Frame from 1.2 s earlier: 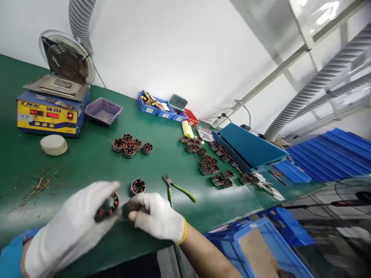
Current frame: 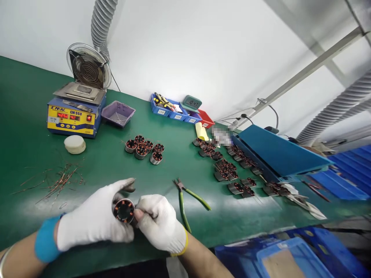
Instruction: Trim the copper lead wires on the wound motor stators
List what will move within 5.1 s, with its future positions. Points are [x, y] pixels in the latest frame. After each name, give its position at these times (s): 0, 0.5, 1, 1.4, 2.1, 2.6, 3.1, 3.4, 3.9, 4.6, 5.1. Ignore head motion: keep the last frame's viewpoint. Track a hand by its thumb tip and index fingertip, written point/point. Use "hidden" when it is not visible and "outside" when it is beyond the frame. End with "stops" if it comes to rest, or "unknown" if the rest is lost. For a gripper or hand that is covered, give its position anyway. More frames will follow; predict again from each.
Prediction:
copper-wound motor stator: [124, 211] [125, 222] [129, 211] [131, 205] [133, 205] [127, 197] [127, 194] [129, 199] stops
left hand: [132, 207]/[135, 193] [128, 203]/[133, 210] [131, 209]/[139, 199] [130, 216]/[128, 206] [138, 212]/[132, 172] [130, 203]/[126, 164] [133, 196]/[134, 187] [131, 188]/[130, 193] [137, 205]/[128, 184] [134, 207]/[130, 194] [133, 205]/[130, 195]
right hand: [134, 213]/[140, 225] [135, 210]/[143, 222] [138, 204]/[145, 219] [140, 203]/[143, 213] [148, 193]/[139, 179] [145, 200]/[136, 191] [143, 189]/[141, 188] [142, 180]/[140, 182] [144, 189]/[142, 191] [153, 199]/[151, 189] [151, 196]/[152, 185]

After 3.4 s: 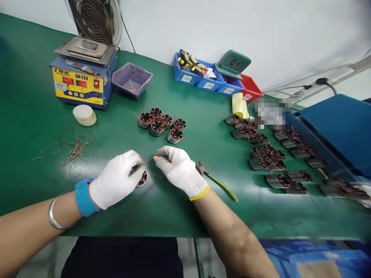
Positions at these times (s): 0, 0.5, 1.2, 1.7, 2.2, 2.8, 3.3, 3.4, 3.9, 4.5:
copper-wound motor stator: [141, 178] [141, 178] [142, 178] [142, 179] [143, 181] [145, 180] [142, 194] [141, 198] [145, 198] [142, 176]
left hand: [143, 167]/[143, 172] [149, 185]/[140, 162] [146, 186]/[143, 173] [146, 184]/[143, 174] [145, 186]/[145, 175] [146, 186]/[149, 182] [147, 218]/[130, 215] [143, 192]/[137, 189] [141, 207]/[140, 208] [140, 179]/[140, 177]
right hand: [156, 160]/[155, 161] [159, 170]/[156, 171] [167, 181]/[167, 171] [166, 179]/[168, 168] [161, 190]/[159, 178] [161, 182]/[161, 190] [160, 202]/[160, 207] [159, 197]/[160, 203] [158, 194]/[162, 198] [155, 178]/[155, 181]

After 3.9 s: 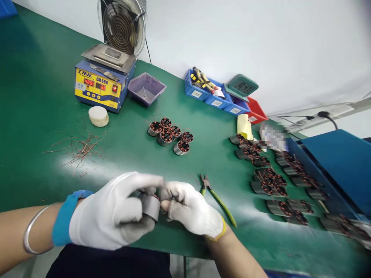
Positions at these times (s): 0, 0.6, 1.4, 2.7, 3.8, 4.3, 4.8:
copper-wound motor stator: [149, 207] [146, 183] [144, 182] [148, 182] hidden hidden [145, 183]
left hand: [147, 217]/[145, 218] [144, 186]/[144, 184] [145, 184]/[139, 182] [149, 186]/[144, 158] unknown
right hand: [161, 204]/[165, 209] [159, 187]/[158, 190] [145, 193]/[149, 169] [162, 187]/[158, 187] unknown

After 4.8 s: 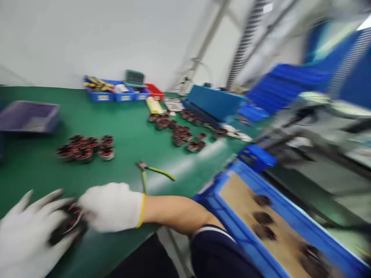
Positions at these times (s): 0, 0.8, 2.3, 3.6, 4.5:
copper-wound motor stator: [71, 220] [57, 226] [53, 234] [56, 229] [58, 233]
green-handled wire cutters: [149, 172] [149, 172] [146, 186] [96, 218] [92, 196]
left hand: [85, 204]/[83, 203] [69, 226]/[64, 214] [70, 227]/[60, 222] [72, 221]/[72, 226] [72, 222]/[68, 233]
right hand: [82, 218]/[87, 215] [103, 189]/[106, 192] [126, 179]/[125, 175] [97, 229]/[84, 214] [78, 213]/[75, 204]

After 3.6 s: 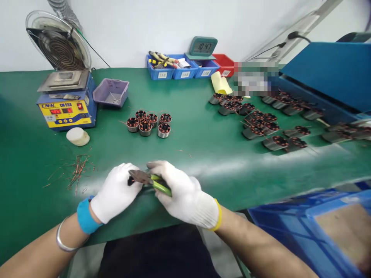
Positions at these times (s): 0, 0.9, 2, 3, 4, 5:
copper-wound motor stator: [133, 179] [134, 182] [134, 180] [134, 180] [133, 189] [132, 187]
green-handled wire cutters: [154, 182] [151, 163] [167, 195] [167, 192] [178, 174] [191, 161]
left hand: [140, 178]/[140, 181] [140, 178]/[138, 185] [137, 180]/[137, 179] [138, 178]/[138, 178] [119, 169]/[114, 158] [132, 186]/[133, 161]
right hand: [160, 191]/[150, 176] [146, 173]/[144, 166] [171, 216]/[161, 205] [173, 215]/[161, 201] [183, 185]/[176, 167] [149, 183]/[140, 183]

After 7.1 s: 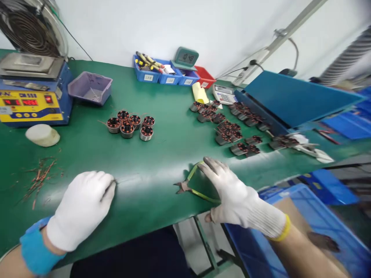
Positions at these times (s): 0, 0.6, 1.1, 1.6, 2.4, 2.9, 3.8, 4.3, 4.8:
copper-wound motor stator: hidden hidden hidden hidden hidden hidden [110, 189] [95, 197] [214, 145]
green-handled wire cutters: [195, 184] [190, 180] [186, 180] [200, 181] [191, 180] [195, 165] [126, 207] [138, 191] [138, 191]
right hand: [206, 210]/[197, 167] [213, 193]/[189, 158] [197, 190]/[192, 165] [199, 182]/[188, 169] [201, 205]/[193, 167] [197, 177]/[193, 156] [135, 219]/[126, 212] [96, 222]/[100, 179] [202, 145]/[213, 137]

